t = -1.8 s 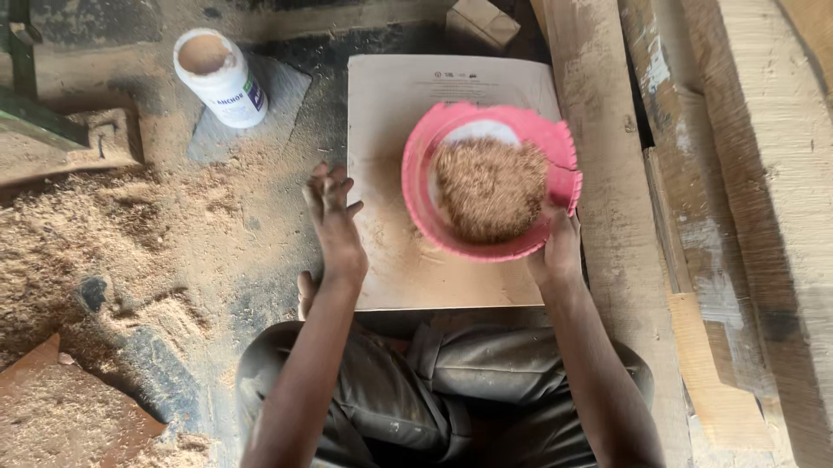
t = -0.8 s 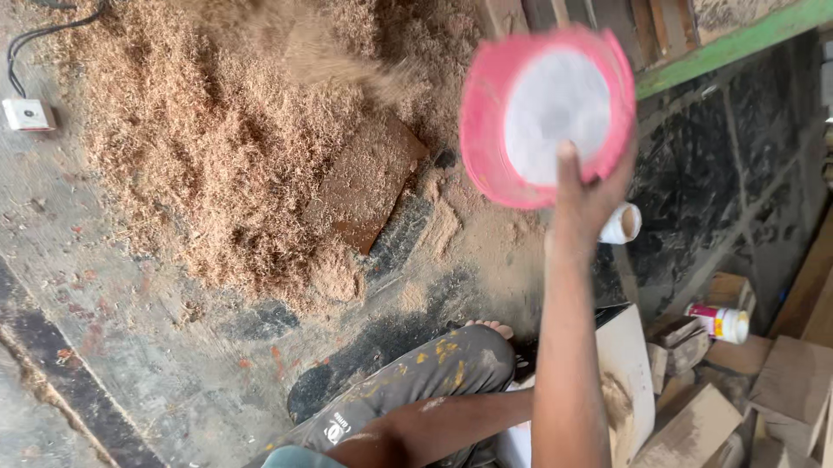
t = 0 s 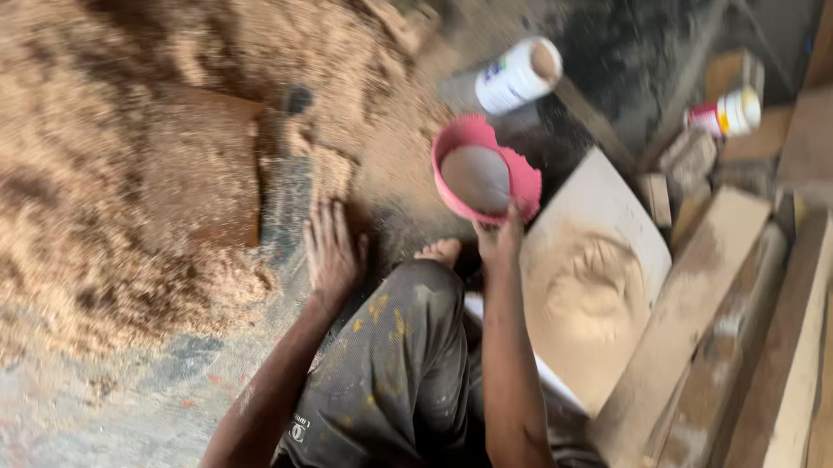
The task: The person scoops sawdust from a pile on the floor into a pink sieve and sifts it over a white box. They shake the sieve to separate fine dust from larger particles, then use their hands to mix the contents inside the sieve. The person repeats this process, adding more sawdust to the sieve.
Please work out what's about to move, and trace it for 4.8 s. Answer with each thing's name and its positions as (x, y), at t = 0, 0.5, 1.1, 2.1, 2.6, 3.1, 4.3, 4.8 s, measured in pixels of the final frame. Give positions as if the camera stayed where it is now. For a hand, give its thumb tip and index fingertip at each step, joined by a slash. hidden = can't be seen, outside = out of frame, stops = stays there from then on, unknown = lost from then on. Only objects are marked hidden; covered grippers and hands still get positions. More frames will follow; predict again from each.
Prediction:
pink plastic sieve: (483, 173) (486, 151) (498, 170) stops
white Anchor jar with blue label: (518, 75) (518, 75) (518, 75) (598, 111) (563, 82) stops
grey marbled tile piece: (474, 96) (474, 96) (474, 96) (474, 96) (474, 96) (496, 100) (477, 113) (416, 91)
left hand: (364, 230)/(333, 198) (354, 133)/(311, 107) (356, 119)/(312, 92) (367, 110)/(327, 85) (378, 96)/(338, 74) (389, 98)/(349, 73) (452, 135)/(429, 110) (402, 75)/(398, 80)
right hand: (488, 205)/(515, 192) (461, 188)/(458, 177) (491, 182)/(515, 172) (600, 114)/(645, 100) (532, 100)/(553, 80) (510, 115)/(544, 93) (422, 250)/(441, 232) (509, 257)/(518, 242)

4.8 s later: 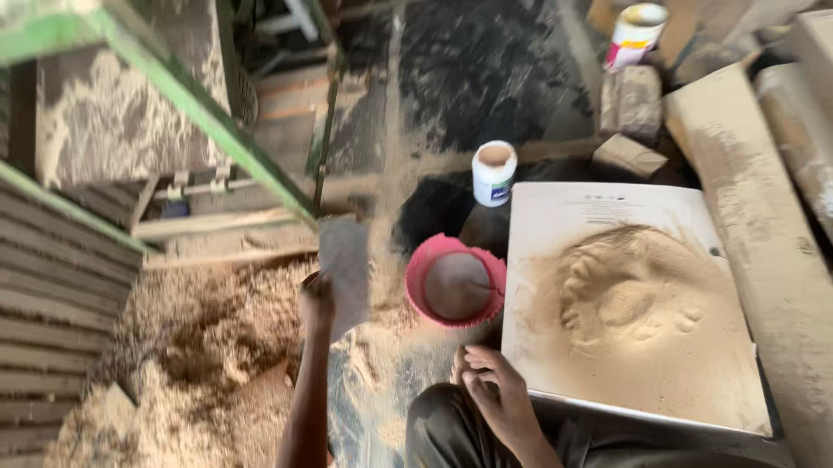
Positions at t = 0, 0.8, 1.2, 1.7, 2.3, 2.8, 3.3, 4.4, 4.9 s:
grey marbled tile piece: (344, 274) (306, 378) (278, 341) (240, 364) (128, 355) (132, 372) (161, 348) (179, 376) (298, 359)
left hand: (324, 277)/(328, 278) (295, 448)/(276, 433) outside/(283, 455) (308, 462)/(288, 443) (317, 460)/(297, 441) (315, 460)/(293, 441) (309, 454)/(288, 436) (317, 457)/(291, 441) (246, 378)/(223, 383)
right hand: (464, 370)/(467, 345) (375, 339)/(380, 311) (387, 270)/(390, 238) (353, 302)/(350, 288) (252, 281)/(243, 281) (286, 285)/(268, 272) (284, 290)/(280, 284) (326, 306)/(304, 282) (394, 312)/(405, 278)

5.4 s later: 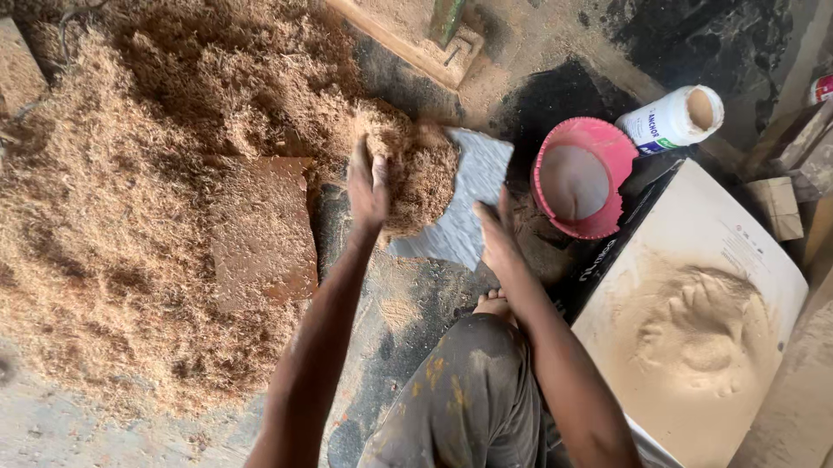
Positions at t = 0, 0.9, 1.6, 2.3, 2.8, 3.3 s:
pink plastic sieve: (581, 177) (581, 177) (581, 177) (581, 177) (574, 170) (427, 157)
grey marbled tile piece: (456, 198) (494, 156) (465, 178) (690, 195) (738, 214) (443, 218)
left hand: (375, 157)/(356, 132) (366, 187)/(330, 165) (412, 165)/(406, 145) (530, 144)/(517, 129) (505, 178)/(512, 178) (354, 190)/(343, 164)
right hand: (475, 202)/(504, 182) (507, 159)/(533, 120) (479, 187)/(502, 168) (683, 225)/(738, 210) (717, 265)/(786, 253) (488, 236)/(506, 215)

